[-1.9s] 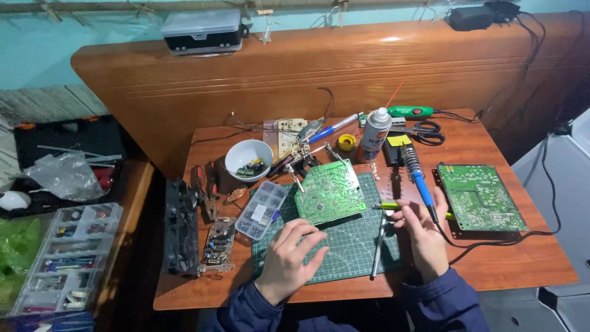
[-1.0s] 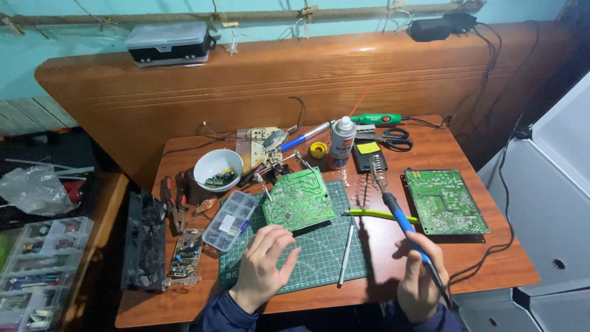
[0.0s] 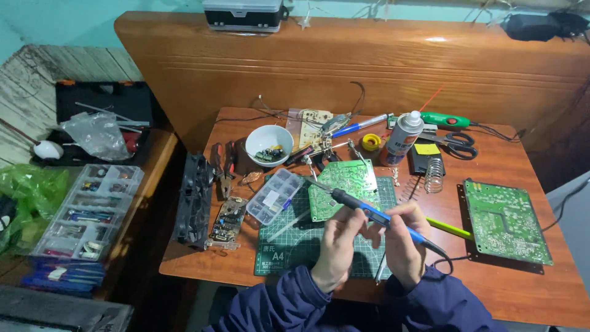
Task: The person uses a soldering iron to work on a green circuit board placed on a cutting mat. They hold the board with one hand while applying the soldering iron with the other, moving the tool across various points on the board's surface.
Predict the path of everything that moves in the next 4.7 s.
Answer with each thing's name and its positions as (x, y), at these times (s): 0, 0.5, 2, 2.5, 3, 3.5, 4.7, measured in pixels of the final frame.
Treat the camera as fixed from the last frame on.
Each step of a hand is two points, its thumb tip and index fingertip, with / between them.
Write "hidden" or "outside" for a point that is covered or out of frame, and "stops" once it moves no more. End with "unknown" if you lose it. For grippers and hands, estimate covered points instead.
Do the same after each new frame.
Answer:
blue-handled soldering iron: (376, 215) (394, 198) (401, 223) (405, 222) (405, 229) (409, 233) (406, 238)
left hand: (360, 211)/(367, 227) (341, 245)/(343, 237) (326, 217)/(323, 187) (331, 223)/(324, 176) (329, 222)/(324, 177) (333, 221)/(328, 181) (331, 221)/(327, 184)
right hand: (394, 218)/(387, 217) (397, 199)/(380, 178) (386, 214)/(387, 205) (387, 216)/(384, 195) (388, 222)/(392, 209) (393, 219)/(393, 212) (390, 224)/(391, 225)

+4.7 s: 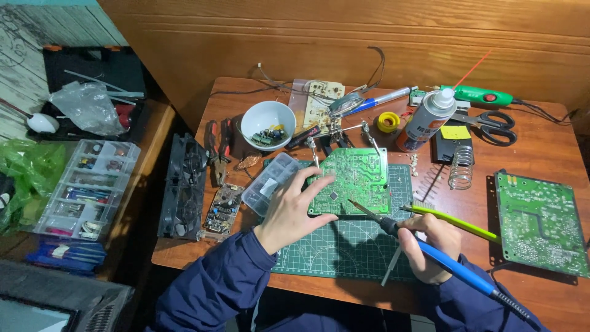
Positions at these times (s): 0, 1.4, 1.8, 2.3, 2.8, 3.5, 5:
blue-handled soldering iron: (419, 244) (408, 250) (408, 249) (408, 251) stops
left hand: (334, 218)/(331, 177) (336, 219)/(326, 192) stops
right hand: (402, 229)/(402, 228) (389, 235)/(393, 237) (390, 233)/(392, 234) (389, 236)/(392, 239) (394, 234)/(395, 237) stops

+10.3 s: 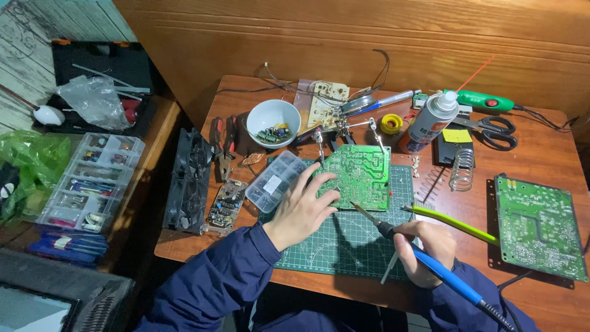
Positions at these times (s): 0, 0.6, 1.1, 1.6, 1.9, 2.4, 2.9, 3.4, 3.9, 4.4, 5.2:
blue-handled soldering iron: (414, 251) (411, 250) (410, 249) (411, 248) (411, 247) (412, 248) (412, 247) (413, 248) (402, 253) stops
left hand: (334, 209)/(333, 200) (335, 208)/(333, 201) (335, 208)/(334, 205) (333, 209)/(337, 203) (333, 208)/(337, 206) (335, 209)/(335, 206) (329, 204)/(339, 204) (336, 210)/(334, 191) (331, 209)/(336, 185) (330, 208)/(335, 184) (329, 207)/(337, 180)
right hand: (397, 235)/(397, 235) (394, 233)/(394, 233) (393, 233)/(394, 233) (394, 231)/(394, 231) (394, 231)/(394, 229) (396, 231)/(395, 231) (394, 229)/(395, 231) (395, 230)/(395, 230) (385, 238)/(386, 237) (381, 238)/(382, 238) (380, 236)/(382, 236)

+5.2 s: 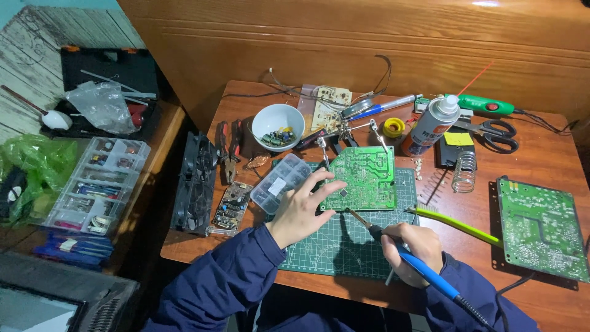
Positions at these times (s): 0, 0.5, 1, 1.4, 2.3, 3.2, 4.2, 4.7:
blue-handled soldering iron: (403, 254) (405, 255) (403, 253) (405, 255) (404, 254) (407, 254) (404, 256) (414, 240)
left hand: (333, 209)/(341, 182) (332, 210)/(341, 182) (333, 209)/(340, 183) (333, 209)/(340, 183) (332, 209)/(340, 184) (332, 210)/(340, 185) (332, 212)/(334, 171) (327, 208)/(333, 172)
right hand: (384, 237)/(386, 237) (387, 240)/(387, 239) (385, 237)/(387, 237) (388, 239)/(388, 238) (386, 237)/(388, 238) (389, 237)/(388, 237) (386, 242)/(387, 238) (398, 234)/(402, 225)

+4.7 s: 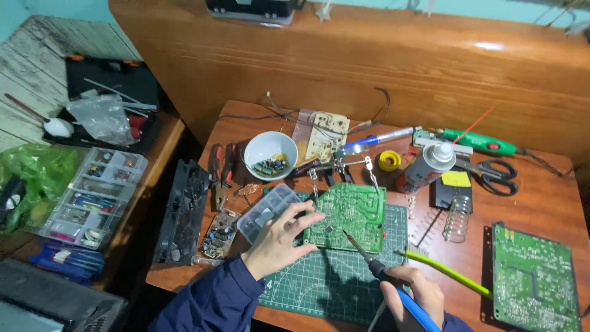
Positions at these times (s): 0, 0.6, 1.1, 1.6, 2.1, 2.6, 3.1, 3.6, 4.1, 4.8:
blue-handled soldering iron: (398, 292) (394, 286) (399, 288) (396, 283) (394, 289) (392, 292) (381, 295) (381, 304) (381, 314) (379, 311)
left hand: (313, 248)/(320, 215) (314, 252)/(323, 227) (313, 252)/(322, 228) (311, 251)/(319, 232) (313, 253)/(319, 231) (313, 252)/(322, 228) (312, 252)/(310, 238) stops
right hand: (383, 284)/(388, 274) (376, 271)/(383, 263) (385, 270)/(383, 267) (385, 263)/(384, 258) (377, 268)/(378, 265) (375, 275)/(374, 266) (366, 282)/(367, 274) (367, 287)/(367, 283) (366, 296)/(366, 296) (364, 293)/(365, 291)

